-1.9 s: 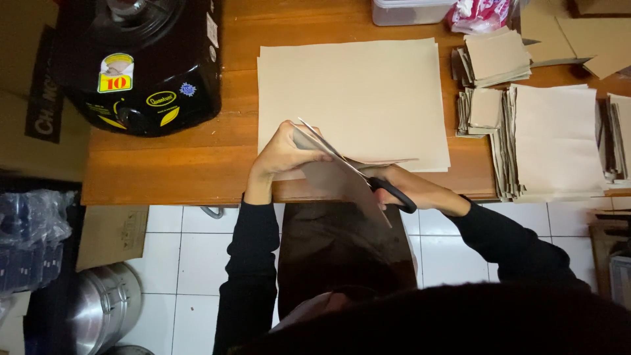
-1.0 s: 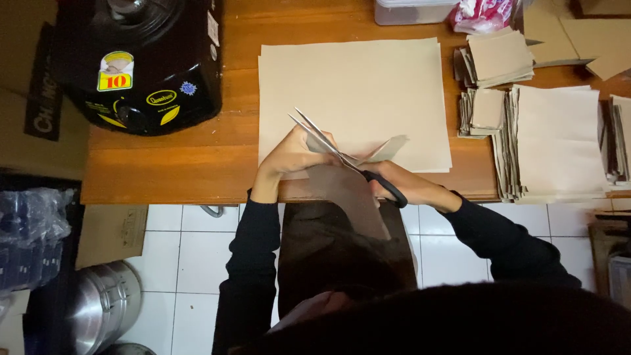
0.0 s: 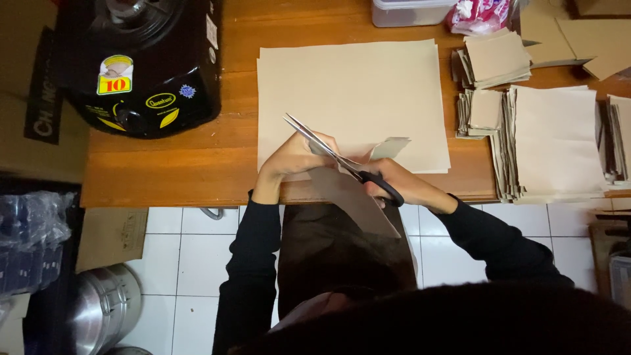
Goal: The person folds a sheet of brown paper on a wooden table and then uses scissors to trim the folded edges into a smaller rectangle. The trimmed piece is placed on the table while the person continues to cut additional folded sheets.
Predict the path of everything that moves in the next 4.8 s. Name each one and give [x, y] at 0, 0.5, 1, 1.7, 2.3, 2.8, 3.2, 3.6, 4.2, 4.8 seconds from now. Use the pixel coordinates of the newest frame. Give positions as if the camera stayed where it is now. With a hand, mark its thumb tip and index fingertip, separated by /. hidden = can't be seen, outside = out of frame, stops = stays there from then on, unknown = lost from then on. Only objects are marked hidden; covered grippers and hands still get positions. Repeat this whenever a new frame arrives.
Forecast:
black-handled scissors: [346, 167] [348, 167] [344, 167] [412, 128] [417, 128] [417, 128] [417, 128] [418, 132] stops
folded brown paper sheets: [350, 182] [341, 179] [329, 179] [346, 150] [355, 158] [342, 164] [352, 148] [332, 133] [332, 131] [326, 127]
left hand: [343, 166]/[341, 163] [339, 168]/[348, 163] [347, 167]/[355, 161] [327, 135]/[323, 130] [349, 144]/[351, 143] [341, 176]/[271, 107] [351, 150]/[336, 144] [336, 127]/[290, 112] [324, 127]/[315, 101] [323, 120]/[316, 95]
right hand: [357, 190]/[375, 196] [357, 205]/[369, 194] [355, 211]/[363, 193] [425, 143]/[440, 138] [362, 146]/[362, 127] [385, 139]/[376, 140] [401, 137]/[393, 148] [424, 156]/[441, 145] [426, 160]/[445, 147] [348, 150]/[350, 132]

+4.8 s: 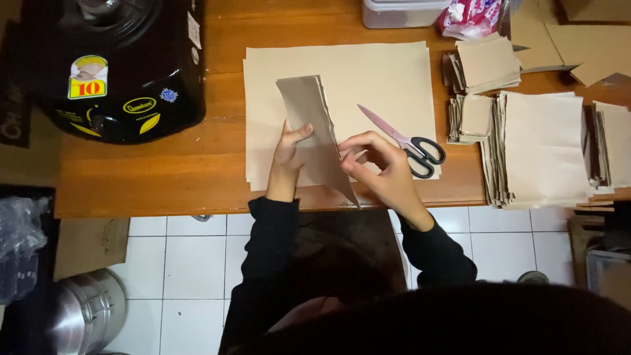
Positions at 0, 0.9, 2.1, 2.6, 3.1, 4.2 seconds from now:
black-handled scissors: [402, 141] [402, 141] [402, 141] [402, 141] [407, 145] [427, 194]
folded brown paper sheets: [315, 136] [316, 143] [324, 146] [324, 142] [320, 144] [332, 163]
left hand: [312, 127]/[305, 99] [309, 131]/[304, 108] [313, 137]/[311, 106] [312, 138]/[314, 108] [310, 136]/[327, 108] [321, 157]/[338, 137]
right hand: [339, 164]/[341, 146] [340, 163]/[340, 149] [360, 152]/[351, 140] [375, 146]/[373, 138] [418, 165]/[439, 154] [454, 239]/[427, 217]

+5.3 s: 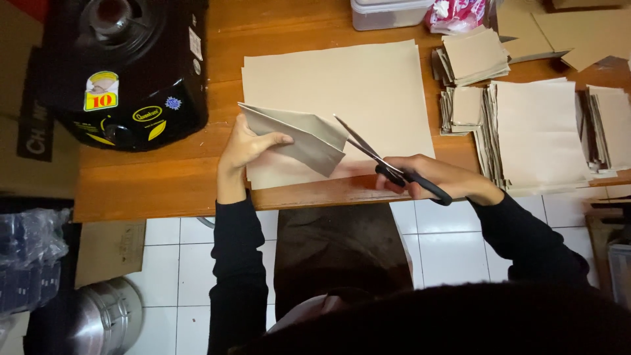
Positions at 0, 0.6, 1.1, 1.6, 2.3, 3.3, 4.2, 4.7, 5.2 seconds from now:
black-handled scissors: [386, 166] [370, 183] [374, 179] [372, 178] [374, 173] [365, 177] [374, 178] stops
folded brown paper sheets: [299, 138] [294, 154] [294, 152] [294, 152] [297, 148] [299, 161] stops
left hand: [295, 140]/[287, 130] [290, 151]/[288, 150] [293, 146]/[287, 147] [291, 145]/[286, 145] [291, 145]/[284, 144] [294, 146]/[293, 146] [287, 145]/[284, 145] stops
right hand: [406, 189]/[390, 192] [394, 213]/[383, 201] [403, 207]/[383, 203] [397, 210]/[389, 199] [395, 203]/[398, 195] [386, 215]/[397, 200] [392, 213]/[406, 199] stops

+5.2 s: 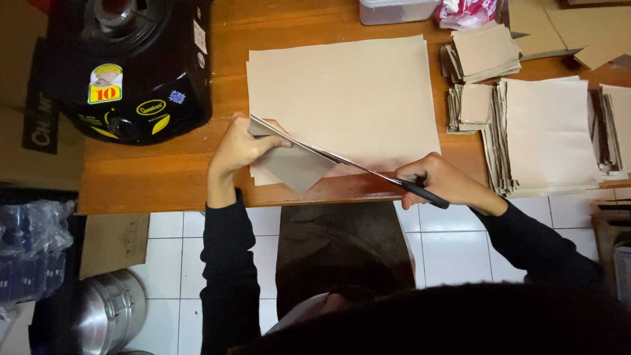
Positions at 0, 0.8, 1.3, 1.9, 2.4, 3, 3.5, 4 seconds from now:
folded brown paper sheets: [299, 158] [307, 159] [307, 159] [313, 163] [317, 166] [321, 168] [324, 169] [324, 172]
left hand: [293, 141]/[290, 142] [298, 142]/[296, 140] [299, 143]/[295, 144] [307, 147]/[297, 151] [309, 149]/[301, 153] [311, 152]/[294, 159] [313, 152]/[298, 161] [309, 158]/[297, 164]
right hand: [394, 211]/[414, 199] [394, 207]/[409, 198] [393, 208]/[406, 199] [392, 206]/[405, 196] [390, 208]/[405, 198] [390, 207]/[407, 197] [389, 205]/[402, 196] [387, 205]/[397, 196]

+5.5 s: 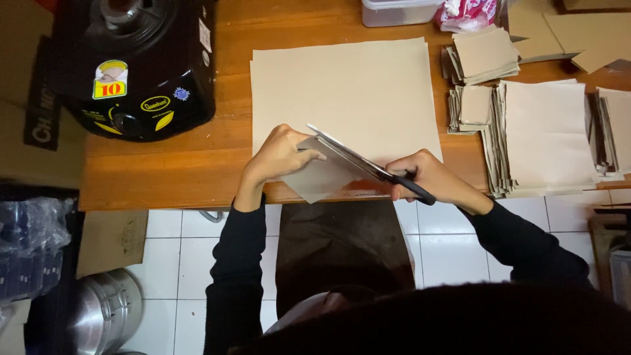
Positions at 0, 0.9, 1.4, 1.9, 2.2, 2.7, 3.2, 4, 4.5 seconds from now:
black-handled scissors: [375, 167] [398, 193] [408, 149] [380, 139] [390, 139] [392, 182] [373, 182] [380, 155] [385, 147]
folded brown paper sheets: [332, 170] [288, 148] [294, 147] [313, 150] [306, 149] [282, 128] [287, 126] [290, 130] [285, 116]
left hand: [317, 158]/[318, 159] [288, 142]/[273, 129] [291, 135]/[275, 111] [304, 138]/[290, 101] [301, 135]/[286, 101] [275, 116]/[269, 92] [279, 116]/[275, 94] [283, 118]/[286, 127] [273, 108]/[253, 94]
right hand: [384, 202]/[396, 193] [423, 235]/[411, 219] [382, 189]/[393, 174] [342, 180]/[349, 152] [360, 179]/[363, 160] [363, 215]/[375, 193] [335, 208]/[349, 178] [332, 179]/[349, 161] [351, 155]/[372, 149]

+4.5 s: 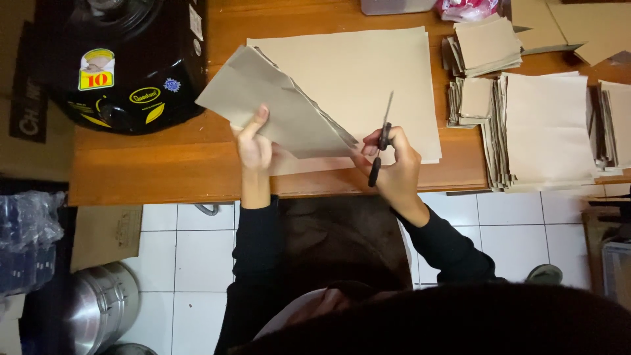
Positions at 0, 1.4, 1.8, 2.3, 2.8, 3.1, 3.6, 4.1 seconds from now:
black-handled scissors: [383, 141] [361, 150] [361, 164] [370, 167] [378, 163] [381, 165] stops
folded brown paper sheets: [279, 108] [299, 112] [293, 109] [290, 138] [287, 151] stops
left hand: [266, 100]/[246, 85] [283, 113]/[271, 91] [275, 104]/[273, 88] [283, 133]/[270, 106] [283, 145]/[271, 135] [278, 151]/[265, 148] stops
right hand: [347, 150]/[369, 143] [357, 187]/[348, 168] [353, 197]/[353, 184] [385, 192]/[372, 199] [395, 187]/[385, 197] [400, 183]/[399, 193] [399, 188]/[410, 190] [401, 193]/[420, 191]

